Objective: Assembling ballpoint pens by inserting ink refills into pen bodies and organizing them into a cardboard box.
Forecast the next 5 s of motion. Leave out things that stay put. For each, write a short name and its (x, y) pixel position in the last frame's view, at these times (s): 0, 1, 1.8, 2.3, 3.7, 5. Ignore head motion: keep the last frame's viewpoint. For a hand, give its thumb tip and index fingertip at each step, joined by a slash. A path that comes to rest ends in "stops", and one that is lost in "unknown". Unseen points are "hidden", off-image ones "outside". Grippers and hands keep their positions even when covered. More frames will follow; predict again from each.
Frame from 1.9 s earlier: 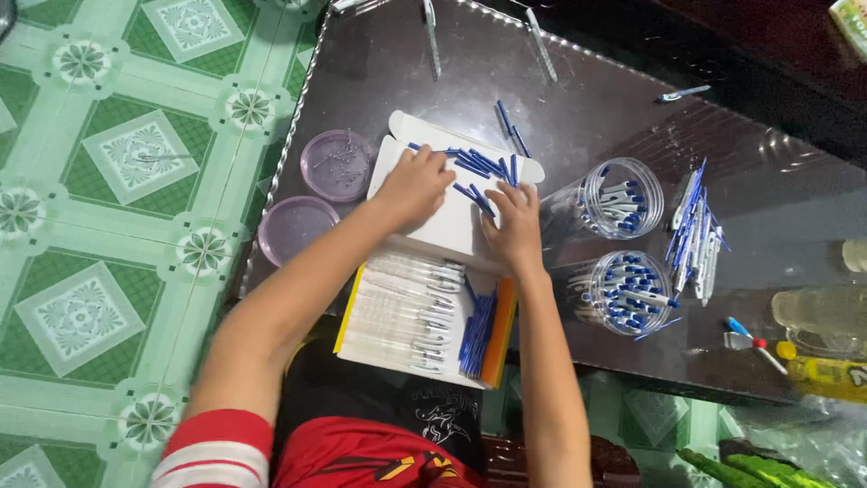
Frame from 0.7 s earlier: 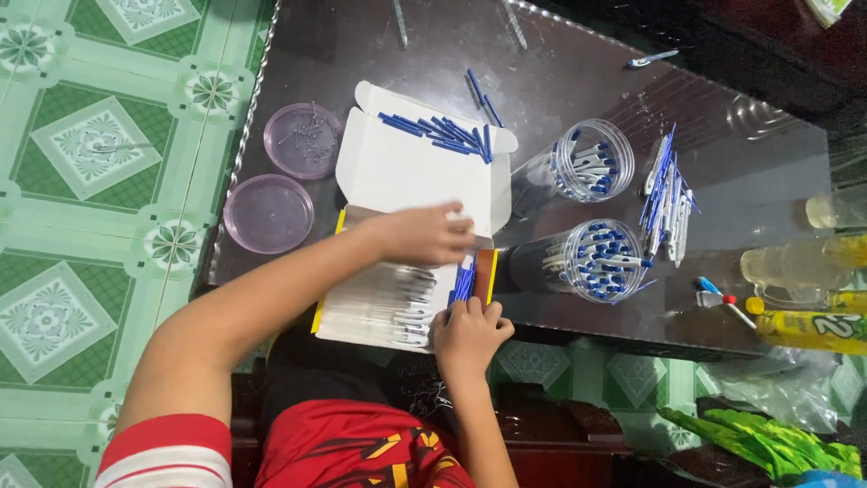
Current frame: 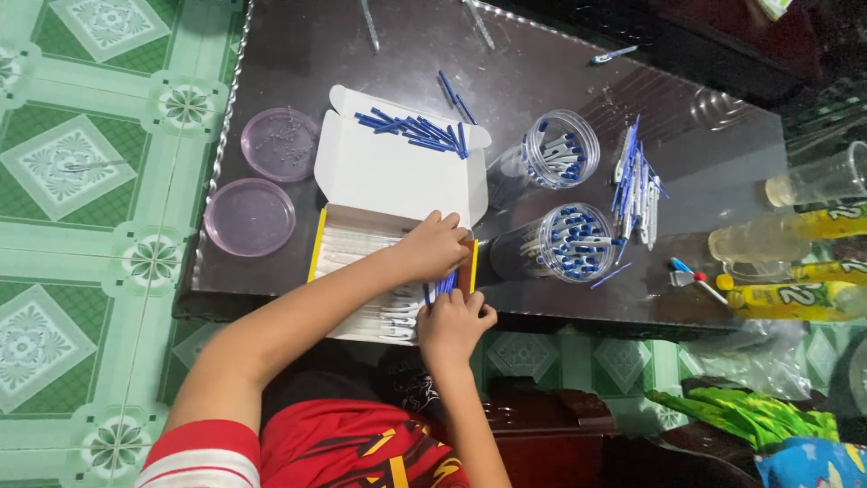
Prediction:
clear pen with white grip: hidden hidden (599, 243) (650, 357) (385, 410) (370, 358)
left hand: (468, 261)/(460, 257) (465, 289)/(455, 273) (453, 296)/(460, 278) (404, 168)/(405, 162) (379, 418)/(388, 422) (377, 362)/(412, 335)
right hand: (429, 315)/(440, 308) (447, 206)/(449, 201) (600, 235)/(602, 233) (750, 416)/(729, 412) (410, 412)/(420, 412) (494, 249)/(478, 262)

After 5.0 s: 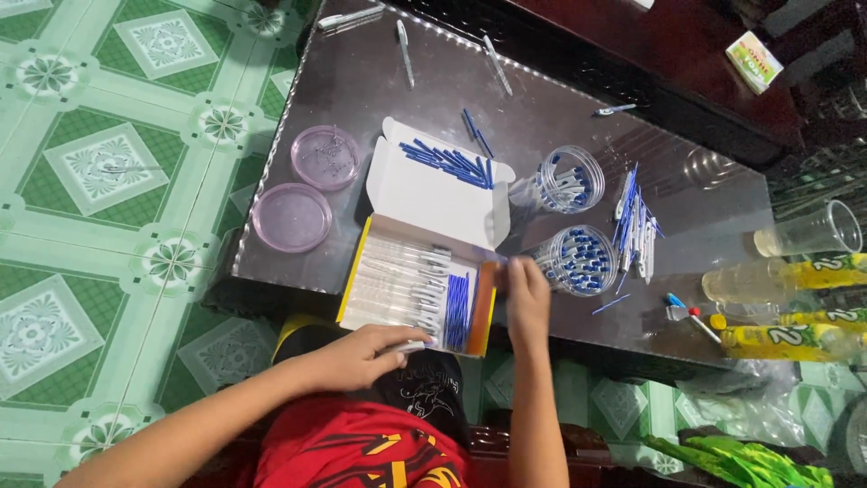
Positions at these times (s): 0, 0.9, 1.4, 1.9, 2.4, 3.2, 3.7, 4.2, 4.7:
clear pen with white grip: (396, 350) (388, 326) (391, 343) (339, 342) (361, 337) (340, 257) (361, 216) (382, 175) (432, 284)
dark blue pen plunger: (499, 259) (432, 190) hidden hidden hidden hidden hidden hidden hidden
thin blue ink refill: hidden hidden hidden hidden (425, 327) (466, 292) hidden hidden hidden
left hand: (402, 353)/(435, 333) (392, 334)/(417, 317) (397, 346)/(412, 340) (377, 357)/(401, 320) (392, 345)/(432, 319) (353, 265)/(367, 233) (322, 165)/(328, 157) (404, 185)/(409, 169) (440, 294)/(444, 289)
right hand: (514, 261)/(498, 272) (415, 293)/(409, 297) (412, 314)/(420, 339) (400, 325)/(393, 330) (435, 319)/(433, 328) (465, 295)/(475, 305) (469, 299)/(482, 298) (467, 294)/(479, 289) (496, 295)/(502, 283)

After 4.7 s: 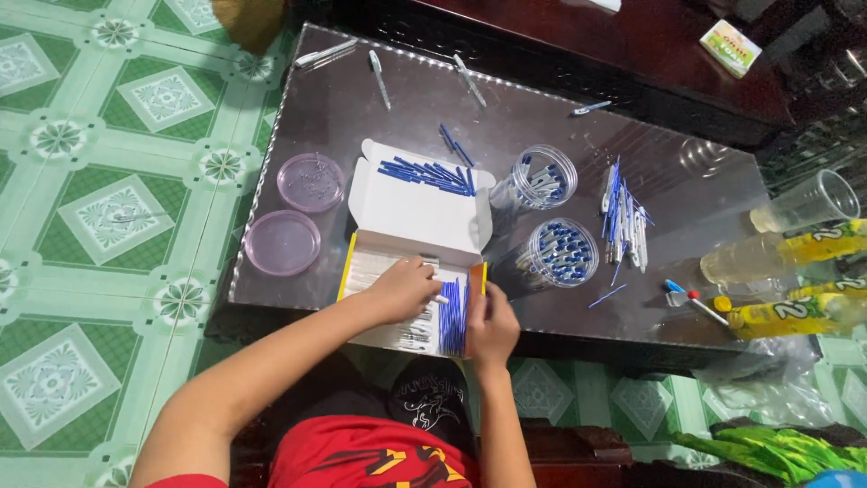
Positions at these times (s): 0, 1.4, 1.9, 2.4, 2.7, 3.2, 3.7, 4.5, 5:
clear pen with white grip: hidden (671, 270) (424, 450) (410, 398) (411, 436) (412, 406) (346, 376) (346, 320) (332, 319)
left hand: (428, 300)/(432, 295) (426, 273)/(425, 244) (418, 469)/(423, 461) (396, 412)/(410, 382) (409, 435)/(391, 459) (420, 405)/(436, 419) (390, 347)/(410, 350) (383, 318)/(387, 296) (369, 340)/(373, 344)
right hand: (481, 295)/(486, 282) (725, 307)/(727, 294) (475, 442)/(476, 437) (450, 382)/(455, 408) (439, 432)/(448, 439) (444, 414)/(437, 401) (472, 230)/(473, 223) (404, 296)/(395, 294) (367, 337)/(365, 323)

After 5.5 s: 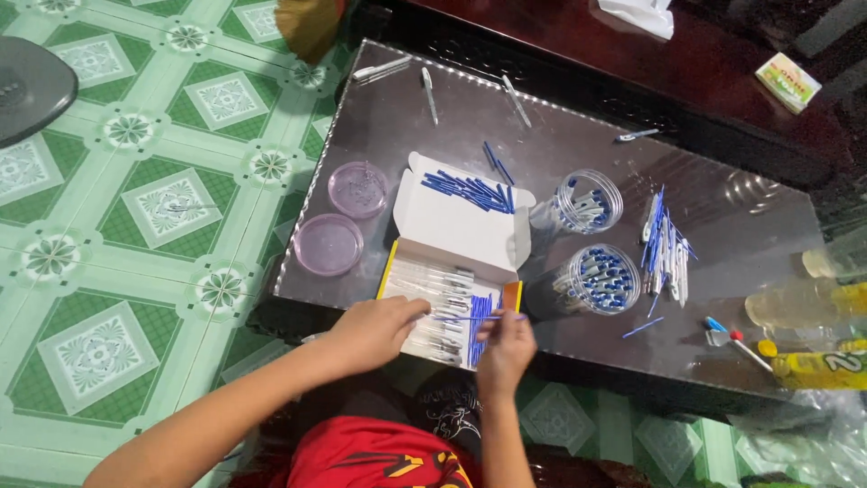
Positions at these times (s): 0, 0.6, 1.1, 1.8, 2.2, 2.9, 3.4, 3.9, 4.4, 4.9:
clear pen with white grip: (363, 328) (380, 296) (309, 200) (423, 282) (436, 313) hidden hidden hidden hidden hidden
clear pen with white grip: hidden hidden hidden hidden hidden hidden hidden (660, 276) (463, 376) (422, 368)
thin blue ink refill: (466, 319) (489, 316) hidden hidden hidden hidden hidden hidden hidden hidden
left hand: (411, 324)/(425, 314) (419, 304)/(438, 297) (349, 194)/(359, 187) (449, 290)/(456, 279) (454, 337)/(456, 322) (392, 328)/(396, 311) (401, 334)/(409, 327) (461, 341)/(466, 307) (482, 382)/(482, 357) (431, 362)/(463, 353)
right hand: (510, 311)/(499, 316) (487, 319)/(502, 312) (492, 319)/(505, 318) (488, 316)/(500, 324) (498, 296)/(502, 296) (644, 303)/(656, 291) (592, 287)/(593, 282) (696, 289)/(704, 302) (528, 363)/(513, 392) (493, 346)/(489, 352)

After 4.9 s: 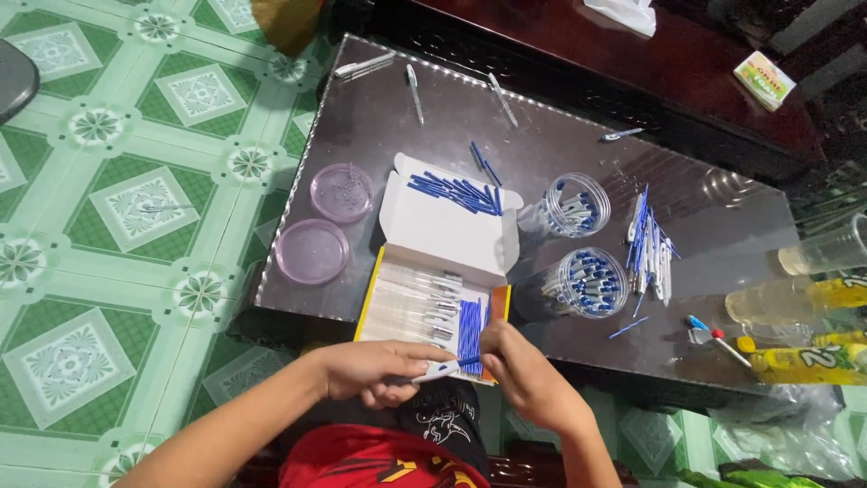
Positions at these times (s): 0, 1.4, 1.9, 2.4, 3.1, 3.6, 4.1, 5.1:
clear pen with white grip: (413, 377) (371, 319) (368, 336) (370, 344) (380, 315) (312, 255) (312, 210) (425, 301)
dark blue pen plunger: (469, 361) (452, 217) hidden hidden hidden hidden hidden hidden
thin blue ink refill: hidden hidden hidden (451, 336) (484, 319) (487, 320) (488, 322) hidden
left hand: (422, 370)/(453, 360) (396, 318)/(414, 308) (395, 355)/(404, 343) (398, 359)/(431, 343) (389, 323)/(420, 311) (313, 258)/(341, 244) (331, 211)/(340, 202) (433, 327)/(450, 310)
right hand: (485, 354)/(481, 360) (420, 305)/(414, 297) (420, 345)/(408, 333) (454, 335)/(451, 332) (479, 330)/(485, 333) (479, 336)/(488, 330) (477, 336)/(484, 335) (607, 320)/(619, 318)

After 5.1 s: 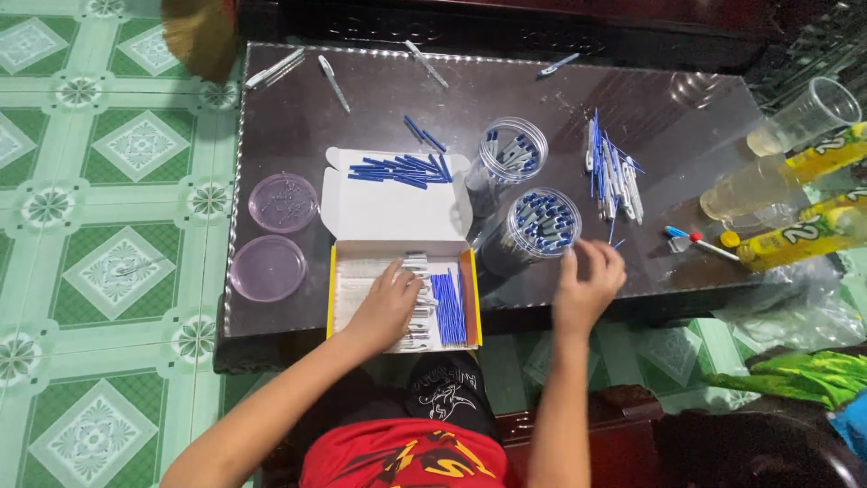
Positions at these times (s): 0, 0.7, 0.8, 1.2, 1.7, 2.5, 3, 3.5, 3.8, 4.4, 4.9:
clear pen with white grip: hidden (578, 221) (580, 221) (628, 223) (441, 431) (374, 366) (380, 369) (344, 346) (338, 335) (355, 325) (358, 325)
dark blue pen plunger: hidden hidden hidden hidden hidden hidden (420, 352) (414, 223) (404, 210) hidden hidden
left hand: (408, 305)/(420, 284) (381, 288)/(384, 264) (385, 289)/(392, 255) (425, 310)/(417, 276) (438, 441)/(437, 459) (413, 367)/(397, 355) (394, 348)/(418, 365) (363, 306)/(391, 308) (355, 303)/(377, 281) (370, 328)/(364, 311) (375, 321)/(386, 308)
right hand: (567, 252)/(577, 246) (566, 220)/(582, 206) (567, 218)/(579, 213) (656, 230)/(657, 227) (478, 423)/(495, 427) (430, 340)/(446, 364) (427, 351)/(427, 347) (428, 222)/(428, 218) (417, 212)/(418, 208) (392, 304)/(375, 306) (391, 311)/(388, 307)

